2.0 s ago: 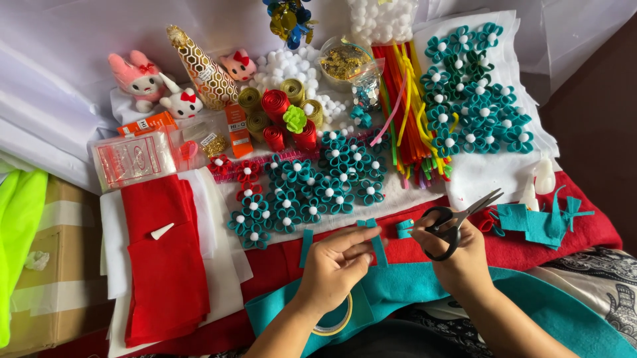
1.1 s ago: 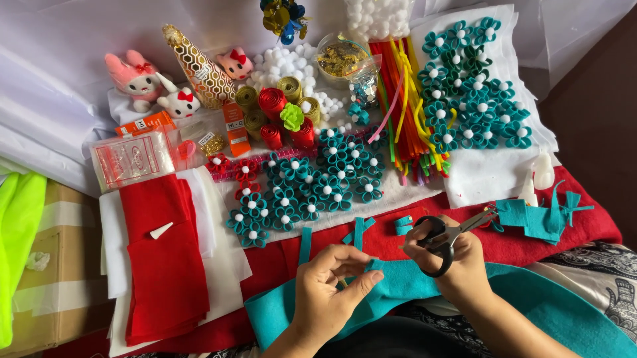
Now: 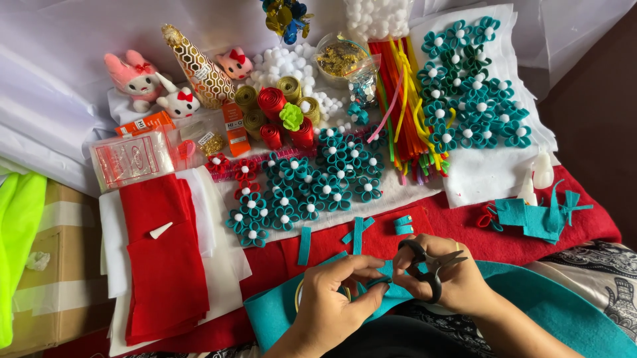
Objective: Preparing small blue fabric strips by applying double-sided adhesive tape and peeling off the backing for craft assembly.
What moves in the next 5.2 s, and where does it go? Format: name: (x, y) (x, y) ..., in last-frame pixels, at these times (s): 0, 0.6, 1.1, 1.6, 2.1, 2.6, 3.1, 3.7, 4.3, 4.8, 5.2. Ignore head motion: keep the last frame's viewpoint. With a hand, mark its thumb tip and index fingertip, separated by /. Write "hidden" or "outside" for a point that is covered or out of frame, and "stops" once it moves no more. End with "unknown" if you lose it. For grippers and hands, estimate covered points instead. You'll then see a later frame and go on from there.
black-handled scissors: (429, 267) (422, 269) (434, 257) (427, 268) (431, 264) (433, 273) (436, 276) (438, 279) (433, 278) (446, 279) (440, 280)
small teal felt strip: (378, 282) (379, 284) (373, 273) (377, 272) (381, 268) (380, 275) (380, 275) (381, 277) (382, 278) (384, 273) (384, 273)
left hand: (386, 286)/(386, 267) (388, 288)/(387, 267) (383, 276)/(376, 254) (384, 278)/(376, 252) (386, 282)/(373, 247) (382, 282)/(372, 253) stops
right hand: (394, 277)/(402, 270) (392, 278)/(397, 269) (397, 268)/(406, 251) (393, 274)/(400, 262) (395, 270)/(403, 259) (399, 282)/(405, 261) (398, 283)/(408, 264) (400, 284)/(408, 269) (396, 283)/(404, 270) (403, 275)/(415, 268) (400, 275)/(409, 267)

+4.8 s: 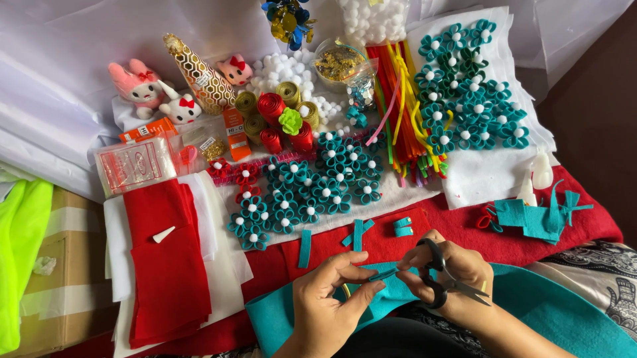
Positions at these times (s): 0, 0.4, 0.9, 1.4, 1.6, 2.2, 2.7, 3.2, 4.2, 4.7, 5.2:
black-handled scissors: (445, 279) (439, 281) (442, 275) (436, 278) (444, 273) (434, 277) (437, 278) (433, 279) (434, 276) (429, 279) (426, 278)
left hand: (384, 284)/(367, 256) (384, 282)/(368, 256) (386, 289)/(373, 261) (389, 293)/(379, 265) (386, 287)/(373, 260) (389, 290)/(375, 263) (384, 285)/(373, 260) (386, 285)/(375, 260) (385, 283)/(373, 254) stops
right hand: (402, 276)/(414, 269) (399, 276)/(408, 268) (400, 286)/(409, 273) (400, 290)/(405, 276) (401, 283)/(419, 271) (397, 284)/(406, 274) (398, 285)/(410, 275) (398, 289)/(406, 278) (398, 280)/(404, 269) (394, 290)/(405, 276) (395, 282)/(409, 277)

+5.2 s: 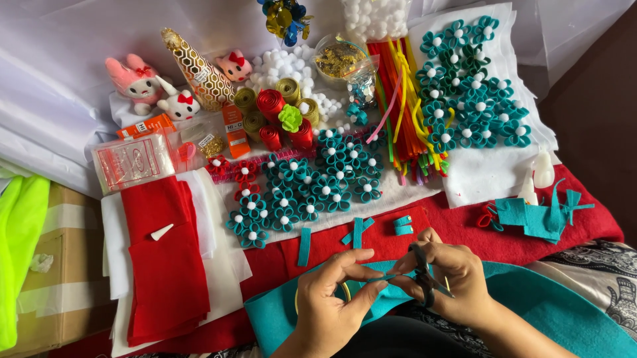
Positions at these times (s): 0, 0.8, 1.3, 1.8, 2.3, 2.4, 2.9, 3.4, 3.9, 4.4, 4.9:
black-handled scissors: (427, 277) (440, 261) (422, 268) (428, 224) (426, 220) (424, 219) (391, 257) (395, 245) (395, 244) (402, 254) (394, 266)
roll of yellow double-sided tape: (323, 297) (323, 297) (323, 297) (323, 297) (323, 297) (323, 297) (323, 297) (323, 297) (323, 297) (324, 303) (346, 307)
small teal felt strip: (381, 277) (378, 269) (383, 269) (410, 231) (407, 238) stops
left hand: (386, 283)/(371, 254) (373, 276)/(353, 238) (377, 277)/(361, 243) (321, 260)/(312, 237) (319, 262)/(320, 248) (321, 279)/(324, 248) (361, 261)/(354, 250) (295, 236)/(302, 223) (302, 237)/(280, 203) (349, 337)/(343, 259) (369, 337)/(350, 267)
right hand: (396, 282)/(409, 277) (408, 278)/(420, 264) (390, 279)/(405, 266) (430, 233)/(428, 222) (423, 231)/(438, 227) (420, 234)/(433, 221) (402, 254)/(408, 250) (399, 252)/(404, 239) (387, 256)/(404, 242) (381, 263)/(385, 253) (371, 274)/(379, 266)

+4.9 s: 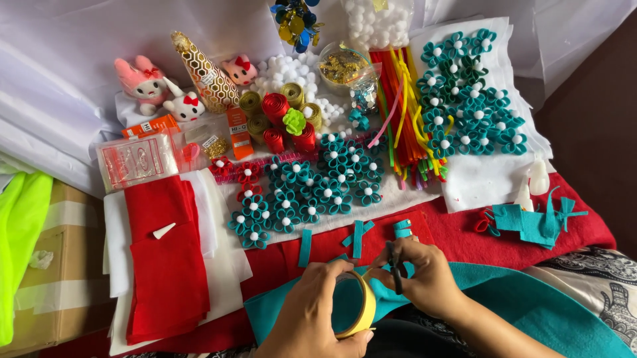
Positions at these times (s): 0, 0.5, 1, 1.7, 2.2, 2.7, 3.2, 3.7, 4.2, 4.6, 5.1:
black-handled scissors: (394, 266) (406, 257) (395, 279) (389, 282) stops
roll of yellow double-sided tape: (348, 304) (344, 295) (329, 278) (337, 283) stops
left hand: (369, 336)/(351, 266) (364, 317)/(346, 254) (342, 290)/(336, 252) (353, 298)/(348, 251) (353, 293)/(348, 247) (359, 296)/(355, 250) stops
right hand: (371, 275)/(379, 267) (381, 275)/(381, 256) (385, 299)/(384, 291) (380, 298)/(398, 298) (381, 295)/(391, 300) (380, 293)/(393, 296) (382, 292)/(394, 299) (379, 294)/(389, 297) (379, 297)/(393, 299) (380, 298)/(400, 298) (380, 299)/(404, 291)

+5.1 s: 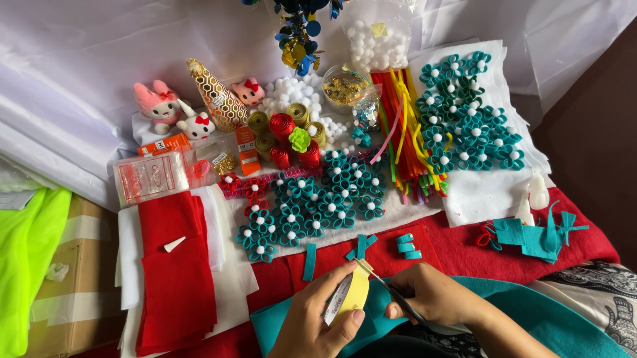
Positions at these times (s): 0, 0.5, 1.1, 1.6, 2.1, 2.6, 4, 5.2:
black-handled scissors: (392, 293) (388, 287) (378, 303) (374, 300) (386, 295) (381, 300) (379, 299) (370, 295)
roll of yellow double-sided tape: (346, 296) (331, 307) (318, 308) stops
small piece of yellow tape: hidden (364, 264) (351, 295) (339, 270) (334, 260) (359, 272) (351, 281) (327, 261)
left hand: (363, 310)/(357, 264) (351, 322)/(331, 267) (347, 297)/(336, 259) (329, 271)/(318, 243) (322, 274)/(312, 244) (343, 290)/(333, 254) (346, 292)/(336, 255) (343, 285)/(309, 250)
right hand: (384, 314)/(409, 307) (379, 316)/(407, 302) (382, 314)/(398, 307) (372, 339)/(383, 302) (393, 328)/(393, 289) (384, 323)/(374, 319) (376, 322)/(382, 320) (360, 291)/(356, 277)

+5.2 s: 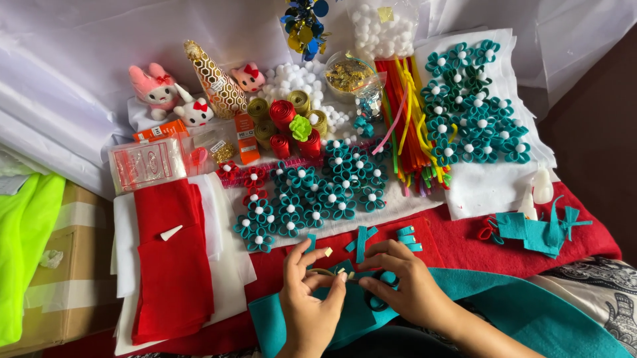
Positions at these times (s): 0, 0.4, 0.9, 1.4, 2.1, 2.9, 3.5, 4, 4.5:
small teal felt strip: (361, 245) (361, 245) (360, 244) (401, 237) (366, 282) (369, 277) (370, 285) (368, 278) (369, 278)
small teal felt strip: (363, 238) (363, 238) (356, 242) (394, 219) (401, 203) stops
small piece of yellow tape: (327, 252) (322, 250) (312, 250) (322, 244) (336, 240) (357, 245) (356, 246) (348, 242) (348, 243)
left hand: (343, 276)/(309, 240) (339, 277)/(312, 242) (330, 272)/(310, 249) (343, 271)/(321, 244) (359, 269)/(325, 235) (365, 284)/(345, 251) (375, 292)/(338, 248) (368, 282)/(323, 240) (368, 283)/(324, 238)
right hand: (360, 282)/(357, 268) (379, 247)/(378, 243) (376, 231)/(361, 213) (406, 231)/(407, 202) (381, 298)/(384, 253) (374, 282)/(382, 250) (379, 281)/(388, 245) (384, 277)/(380, 277) (383, 274)/(379, 274)

